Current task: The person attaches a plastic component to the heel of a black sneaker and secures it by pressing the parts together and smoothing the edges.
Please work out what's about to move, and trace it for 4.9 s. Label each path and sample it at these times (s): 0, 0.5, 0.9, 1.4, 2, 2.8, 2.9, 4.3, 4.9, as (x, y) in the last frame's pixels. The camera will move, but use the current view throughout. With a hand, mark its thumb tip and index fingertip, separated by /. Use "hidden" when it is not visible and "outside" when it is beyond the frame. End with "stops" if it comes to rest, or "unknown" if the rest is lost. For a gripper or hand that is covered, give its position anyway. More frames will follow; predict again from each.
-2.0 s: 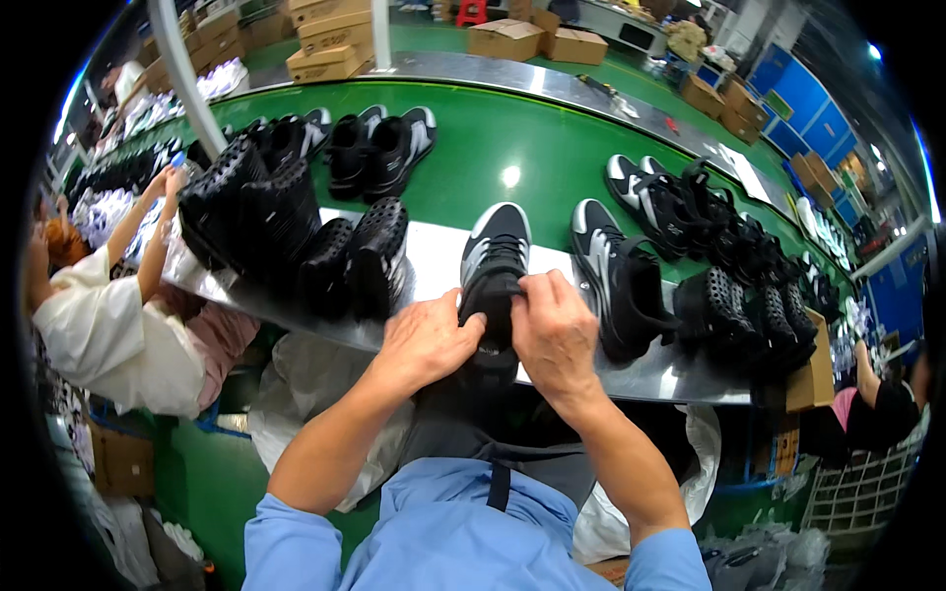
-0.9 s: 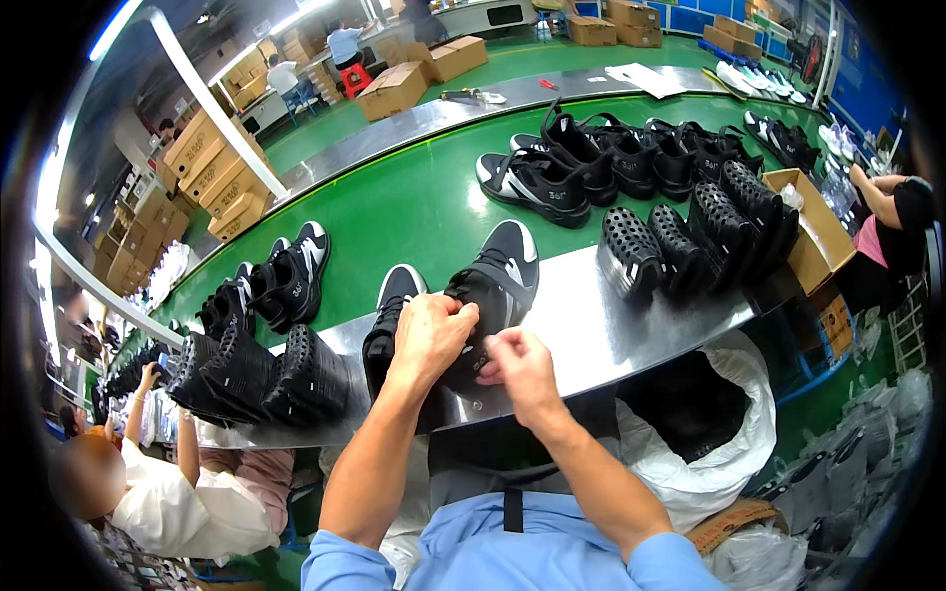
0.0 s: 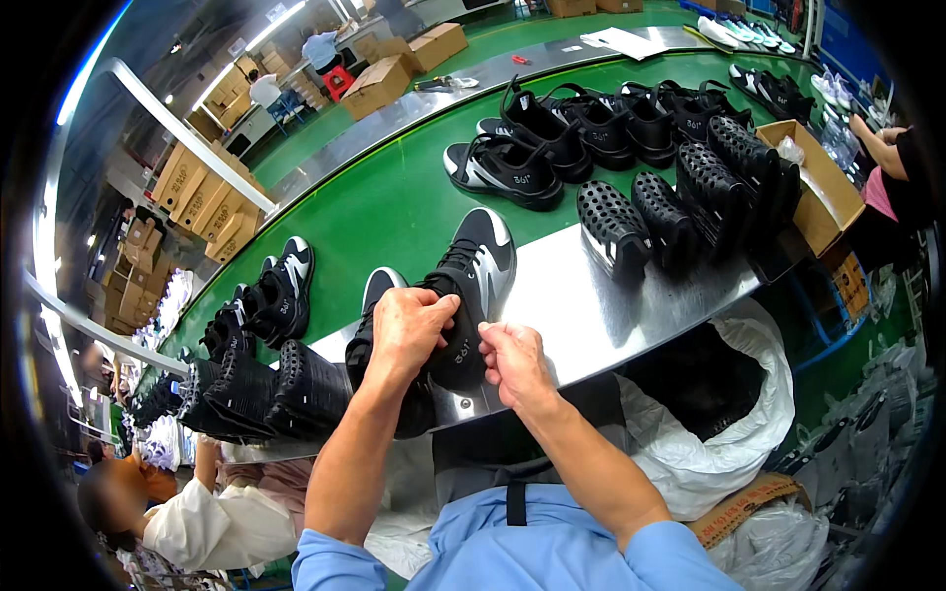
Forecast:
black and white sneaker: (377, 332) (377, 332) (377, 332) (353, 267) (328, 274) stops
black and white sneaker: (467, 295) (474, 293) (466, 307) (413, 258) (365, 246) stops
black and white sneaker: (503, 173) (503, 173) (503, 173) (503, 173) (478, 185) (398, 355) stops
black and white sneaker: (544, 142) (544, 142) (544, 142) (544, 142) (496, 146) (453, 321) (453, 321) (467, 309) (476, 293)
black perforated plastic shoe insert: hidden hidden hidden hidden hidden (786, 189) (781, 182) (471, 280) hidden
left hand: (453, 298)/(445, 319) (426, 293)/(425, 279) (402, 412)/(398, 375) (394, 295)/(377, 281) (412, 402)/(406, 384) (404, 323)/(376, 280) (418, 320)/(392, 282) (452, 269)/(439, 270) (432, 350)/(394, 310)
right hand: (481, 321)/(481, 334) (465, 318)/(487, 299) (459, 321)/(461, 297) (481, 273)/(494, 246) (515, 194)/(515, 170) (800, 166)/(820, 167) (791, 161)/(812, 161) (483, 310)/(511, 290) (504, 289)/(524, 287)

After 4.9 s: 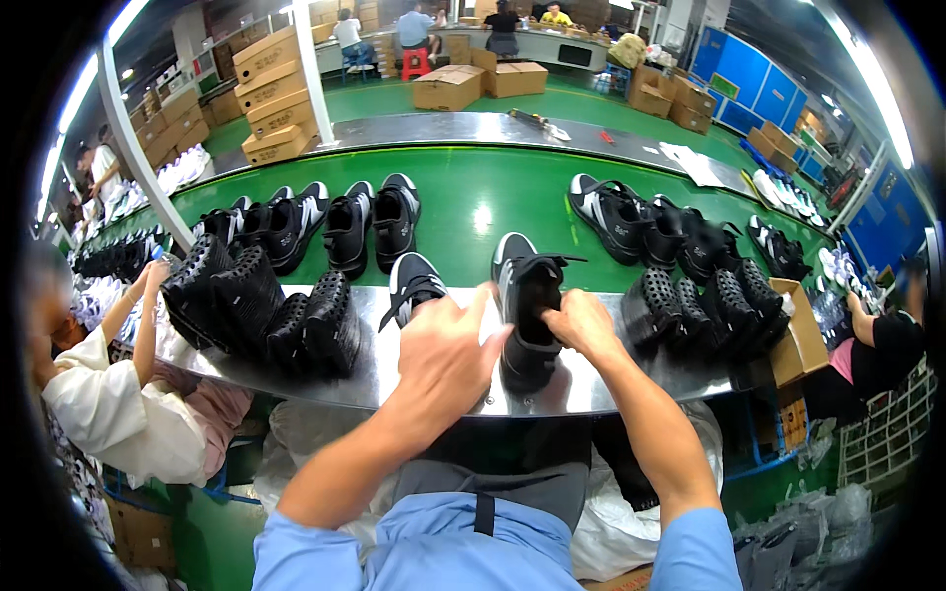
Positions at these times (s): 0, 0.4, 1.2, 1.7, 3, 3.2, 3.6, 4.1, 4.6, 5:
black and white sneaker: (423, 310) (423, 310) (423, 310) (423, 310) (467, 302) (479, 314) (468, 320) (465, 313) (444, 293) (455, 266)
black and white sneaker: (526, 310) (526, 312) (529, 314) (529, 314) (529, 314) (529, 314) (529, 314) (535, 314) (505, 304) (504, 278)
black perforated plastic shoe insert: hidden hidden (178, 327) (406, 340) (477, 323) hidden hidden hidden hidden hidden
left hand: (497, 341)/(479, 292) (444, 347)/(435, 319) (154, 298)/(150, 304) (411, 434)/(381, 403) (453, 299)/(453, 287) (458, 284)/(456, 276) (437, 274)/(440, 271) (457, 300)/(465, 281) (507, 377)/(494, 322) (493, 315)/(480, 294)
right hand: (548, 317)/(560, 323) (550, 315)/(588, 338) (531, 357)/(540, 361) (439, 375)/(419, 366) (516, 329)/(542, 315) (502, 316)/(513, 308) (453, 316)/(456, 317) (548, 302)/(575, 297) (518, 307)/(531, 298) (552, 361)/(567, 343)

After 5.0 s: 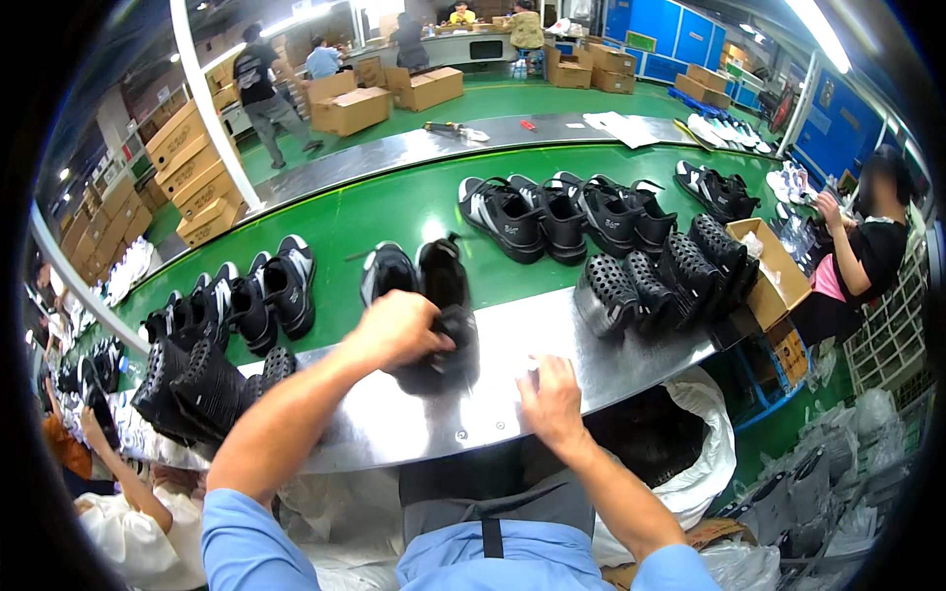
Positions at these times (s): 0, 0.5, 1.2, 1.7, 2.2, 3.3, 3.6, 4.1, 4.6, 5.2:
black and white sneaker: (396, 307) (318, 264) stops
black and white sneaker: (446, 307) (364, 257) stops
black and white sneaker: (501, 219) (491, 218) (411, 335) (411, 347) (404, 354) stops
black and white sneaker: (556, 219) (535, 204) (469, 329) (489, 353) (473, 349) (502, 349) (504, 335) (482, 337) (488, 332) (488, 332)
black perforated plastic shoe insert: hidden hidden hidden (729, 272) (759, 207) (511, 332) hidden hidden hidden hidden
black perforated plastic shoe insert: hidden hidden hidden hidden hidden hidden hidden hidden (178, 416) (348, 414)
left hand: (445, 348)/(428, 328) (441, 369)/(430, 340) (428, 350)/(397, 303) (453, 373)/(456, 339) (457, 334)/(454, 323) (500, 352)/(466, 289) (492, 388)/(466, 342) (357, 412)/(341, 387) (157, 408)/(146, 407) (368, 501)/(321, 479)
right hand: (519, 377)/(530, 355) (520, 240)/(529, 219) (447, 431)/(447, 391) (744, 256)/(762, 255) (757, 228)/(773, 236) (523, 355)/(544, 338) (532, 336)/(536, 326) (513, 335)/(546, 323) (504, 391)/(514, 387) (369, 443)/(374, 420)

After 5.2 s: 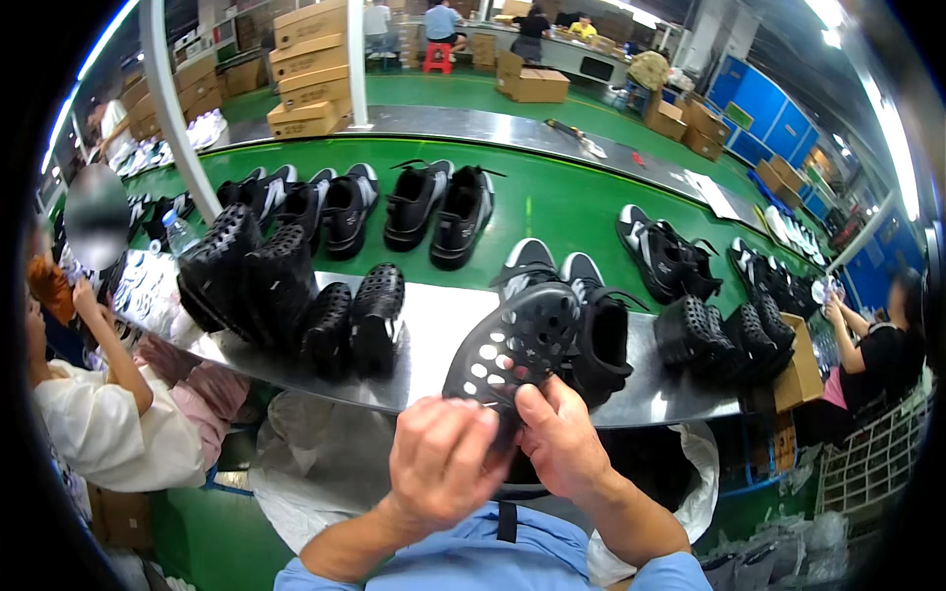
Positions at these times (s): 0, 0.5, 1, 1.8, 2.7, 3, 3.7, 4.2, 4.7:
black and white sneaker: (528, 281) (528, 281) (540, 321) (532, 327) (527, 325) (505, 391) (512, 493) (494, 494) (478, 409)
black perforated plastic shoe insert: (511, 355) (568, 384) (595, 347) hidden hidden hidden hidden hidden hidden
left hand: (495, 447)/(476, 412) (560, 320)/(562, 306) (538, 310)/(539, 300) (538, 307)/(540, 294) (516, 379)/(484, 324) (437, 453)/(452, 381) (449, 489)/(505, 430) (440, 493)/(494, 434) (439, 443)/(449, 405)
right hand: (524, 388)/(510, 369) (576, 430)/(612, 399) (616, 348)/(644, 340) (558, 318)/(572, 316) (548, 372)/(561, 348) (566, 452)/(580, 414) (530, 482)/(535, 483) (495, 472)/(512, 466) (481, 446)/(488, 437)

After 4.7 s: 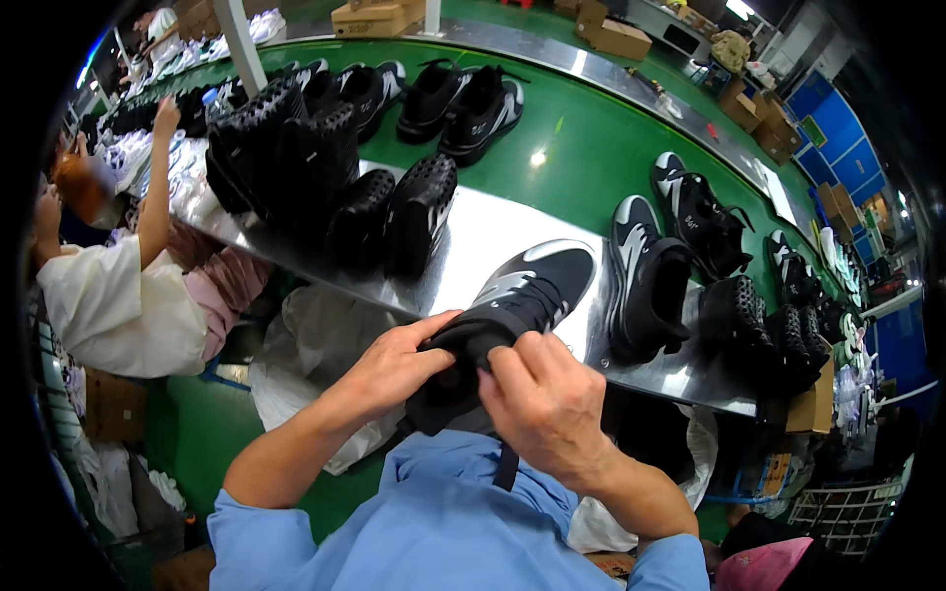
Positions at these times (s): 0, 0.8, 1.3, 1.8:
black and white sneaker: (500, 328) (540, 240) stops
black and white sneaker: (646, 279) (640, 279) (629, 278) (624, 279)
left hand: (449, 358)/(468, 319) (635, 273)/(631, 250) (623, 265)/(605, 256) (617, 279)/(581, 271)
right hand: (495, 370)/(506, 360) (632, 300)/(650, 305) (616, 295)/(625, 305) (652, 309)/(637, 306)

